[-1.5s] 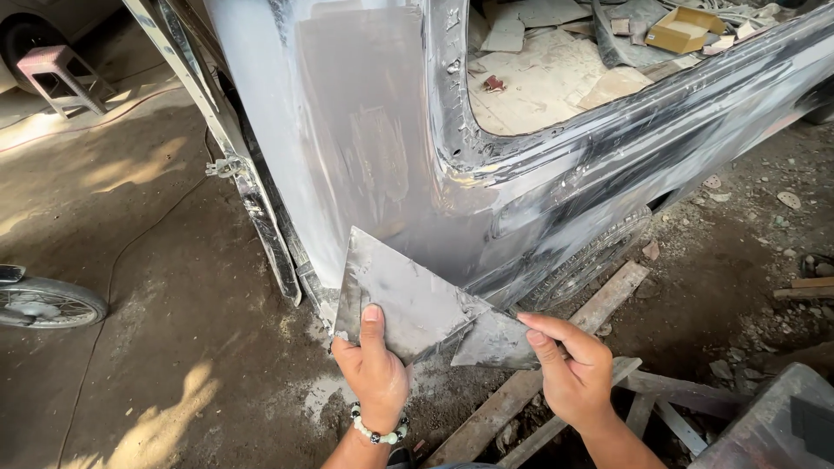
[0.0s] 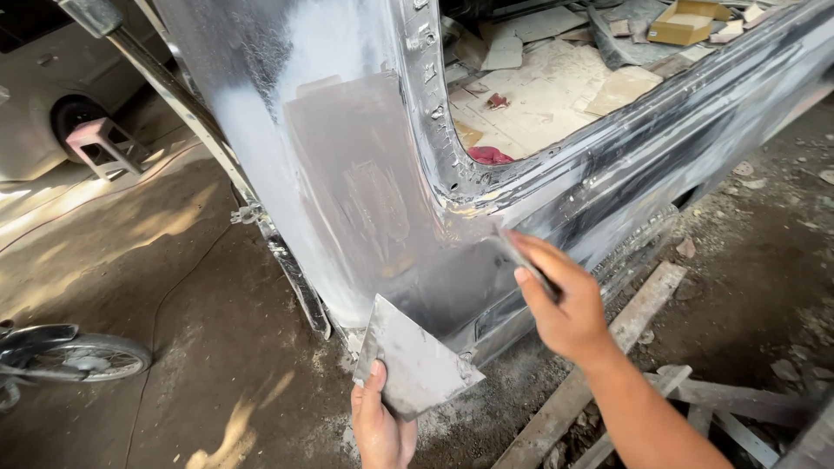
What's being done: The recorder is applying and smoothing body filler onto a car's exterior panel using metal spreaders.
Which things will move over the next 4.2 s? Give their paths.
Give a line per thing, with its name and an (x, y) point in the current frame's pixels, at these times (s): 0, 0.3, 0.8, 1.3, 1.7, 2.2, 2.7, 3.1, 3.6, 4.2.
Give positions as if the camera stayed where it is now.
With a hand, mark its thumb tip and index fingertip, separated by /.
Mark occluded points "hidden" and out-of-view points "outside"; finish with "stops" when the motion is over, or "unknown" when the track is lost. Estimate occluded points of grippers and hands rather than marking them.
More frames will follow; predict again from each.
metal filler spreader: (410, 358) (387, 364) (353, 407) (394, 382) (412, 366) (425, 360) (425, 368) (429, 378) (429, 406) (415, 402)
metal filler spreader: (525, 261) (523, 326) (474, 380) (447, 251) (487, 229) (490, 222) (485, 246) (470, 276) (489, 257) (474, 297)
left hand: (375, 367)/(390, 343) (354, 377)/(365, 354) (317, 417)/(332, 402) (362, 394)/(371, 376) (381, 380)/(388, 365) (396, 374)/(401, 357) (394, 378)/(400, 359) (396, 382)/(398, 370) (394, 407)/(399, 396) (381, 407)/(379, 395)
right hand: (525, 269)/(519, 240) (549, 348)/(544, 315) (469, 394)/(450, 359) (456, 284)/(425, 273) (492, 262)/(459, 259) (504, 254)/(468, 243) (487, 284)/(465, 249) (461, 311)/(450, 240) (494, 301)/(466, 283) (505, 276)/(464, 261)

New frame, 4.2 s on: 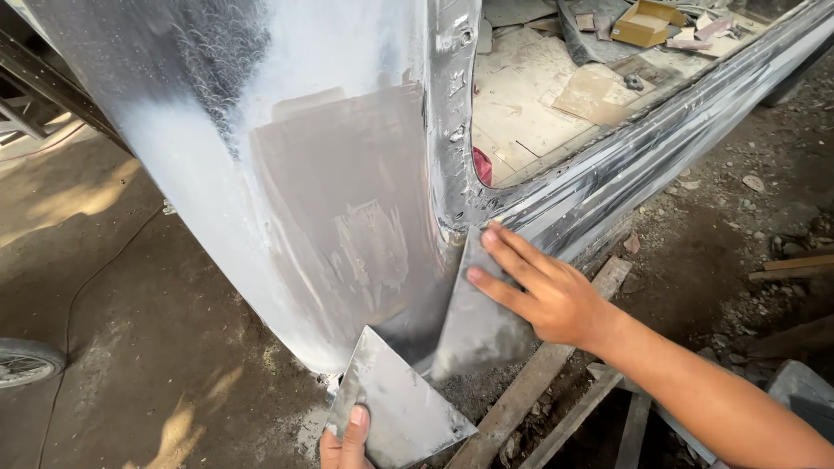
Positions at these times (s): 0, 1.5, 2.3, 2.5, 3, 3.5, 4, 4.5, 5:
metal filler spreader: (395, 404) (408, 376) (402, 373) (402, 370) (405, 372) (400, 379) (402, 377) (417, 381) (527, 377)
metal filler spreader: (480, 313) (487, 283) (487, 274) (512, 260) (495, 276) (462, 280) (451, 273) (479, 286) (766, 384)
left hand: (357, 412)/(355, 394) (371, 383)/(376, 357) (366, 380)/(369, 355) (363, 378)/(369, 354) (369, 378)/(376, 356) (363, 383)/(368, 358) (364, 386)/(372, 360) (381, 381)/(389, 361) (497, 367)/(510, 355)
right hand: (516, 287)/(472, 271) (509, 255)/(469, 242) (509, 249)/(473, 232) (526, 238)/(493, 225) (516, 256)/(481, 238) (488, 268)/(454, 245) (484, 262)/(448, 238) (503, 276)/(473, 252) (728, 418)/(729, 374)

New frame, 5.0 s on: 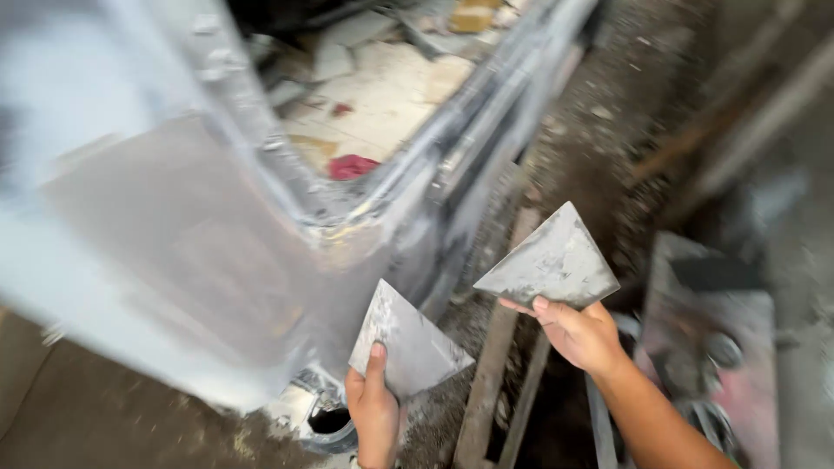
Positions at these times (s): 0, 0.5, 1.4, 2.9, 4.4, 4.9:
metal filler spreader: (405, 345) (518, 319) (681, 361) (672, 404) (627, 380) (615, 373)
metal filler spreader: (554, 264) (672, 356) (728, 464) (695, 420) (717, 412) (726, 412)
left hand: (374, 350)/(386, 334) (490, 313)/(497, 309) (668, 344)/(670, 353) (672, 431)/(677, 405) (620, 393)/(622, 380) (607, 386)/(609, 372)
right hand: (542, 302)/(531, 268) (650, 382)/(637, 350) outside/(704, 466) (688, 451)/(715, 427) (724, 417)/(718, 423) (732, 417)/(726, 422)

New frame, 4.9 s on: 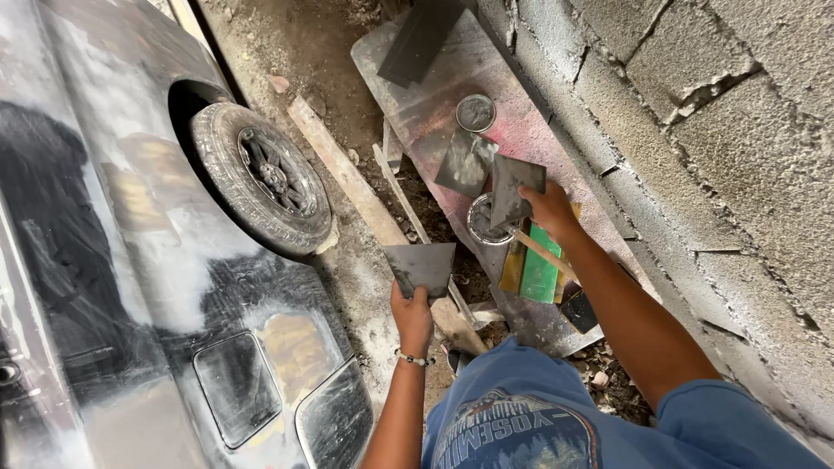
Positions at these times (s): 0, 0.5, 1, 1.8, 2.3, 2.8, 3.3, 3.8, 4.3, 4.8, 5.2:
metal filler spreader: (421, 267) (428, 264) (420, 265) (415, 271) (411, 274) (414, 273) (415, 274) (443, 259) stops
metal filler spreader: (516, 188) (528, 204) (525, 182) (539, 174) (526, 197) (529, 186) (543, 214) (528, 181) (508, 177) (492, 171) (479, 181)
left hand: (424, 286)/(417, 271) (428, 282)/(424, 267) (423, 283)/(417, 269) (417, 289)/(411, 276) (412, 294)/(404, 277) (415, 292)/(410, 283) (415, 292)/(410, 279) (445, 274)/(442, 263) (443, 275)/(439, 259) (441, 277)/(437, 262) (438, 277)/(435, 265)
right hand: (521, 189)/(524, 193) (535, 205)/(536, 211) (529, 183)/(534, 188) (543, 191)/(543, 197) (534, 207)/(531, 208) (534, 200)/(532, 204) (548, 220)/(540, 213) (534, 200)/(534, 208) (515, 192)/(515, 201) (499, 183)/(501, 187) (488, 188)/(487, 188)

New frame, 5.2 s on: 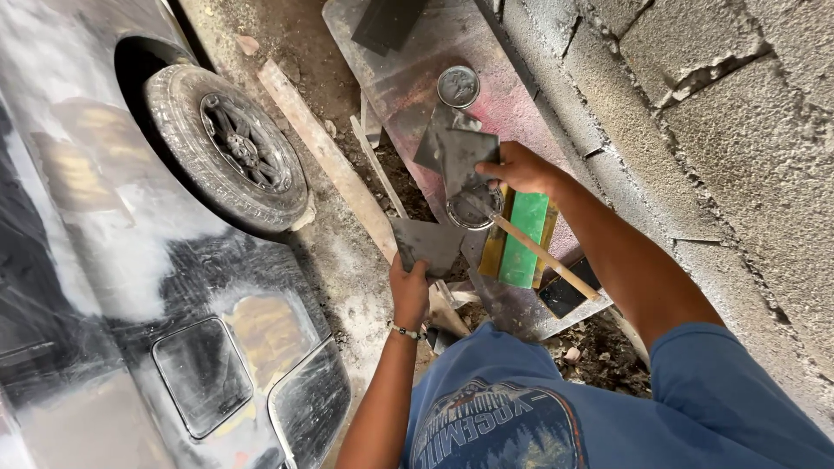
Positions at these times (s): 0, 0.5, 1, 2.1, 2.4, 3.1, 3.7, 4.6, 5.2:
metal filler spreader: (426, 245) (427, 240) (426, 240) (421, 237) (423, 236) (426, 234) (440, 228) (465, 226) (455, 221)
metal filler spreader: (469, 158) (454, 157) (449, 177) (455, 156) (450, 173) (461, 188) (514, 165) (513, 230) (484, 237)
left hand: (425, 260)/(422, 247) (424, 255)/(421, 244) (424, 256)/(419, 243) (421, 254)/(414, 238) (424, 252)/(417, 237) (427, 251)/(418, 234) (442, 240)/(434, 229) (468, 234)/(464, 223) (461, 240)/(459, 223)
right hand: (479, 166)/(478, 166) (468, 164)/(471, 164) (465, 181)/(465, 179) (471, 164)/(471, 162) (466, 176)/(462, 170) (470, 185)/(465, 182) (518, 193)/(519, 193) (516, 249)/(529, 234) (501, 274)/(499, 248)

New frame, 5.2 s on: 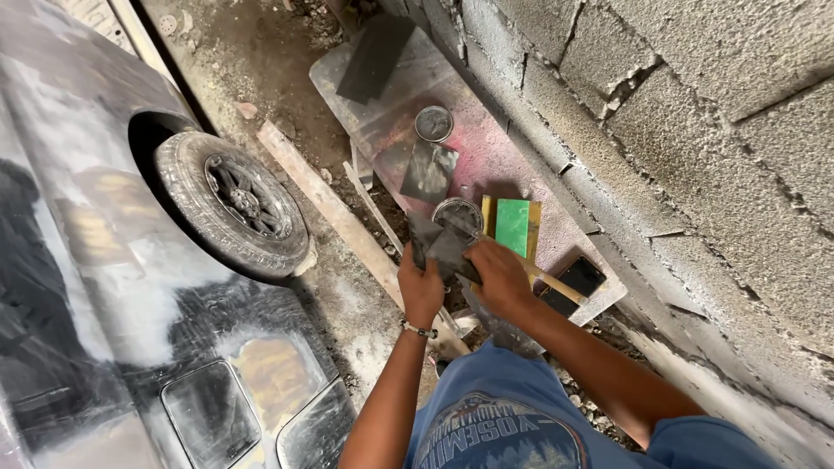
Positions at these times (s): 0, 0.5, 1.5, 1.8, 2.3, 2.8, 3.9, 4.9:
metal filler spreader: (426, 238) (418, 240) (414, 225) (412, 226) (409, 226) (418, 216) (423, 228) (404, 249)
metal filler spreader: (453, 250) (447, 255) (461, 190) (461, 187) (467, 178) (461, 203) (476, 201) (451, 223)
left hand: (433, 255)/(430, 240) (424, 251)/(423, 243) (400, 234)/(401, 225) (397, 236)/(399, 222) (396, 237)/(399, 226) (412, 221)/(411, 219) (414, 228)/(415, 227) (400, 269)/(403, 264)
right hand: (473, 284)/(467, 259) (465, 287)/(463, 265) (477, 193)/(469, 193) (475, 191)/(472, 193) (474, 195)/(478, 182) (473, 217)/(476, 214) (481, 223)/(488, 214) (460, 261)/(446, 228)

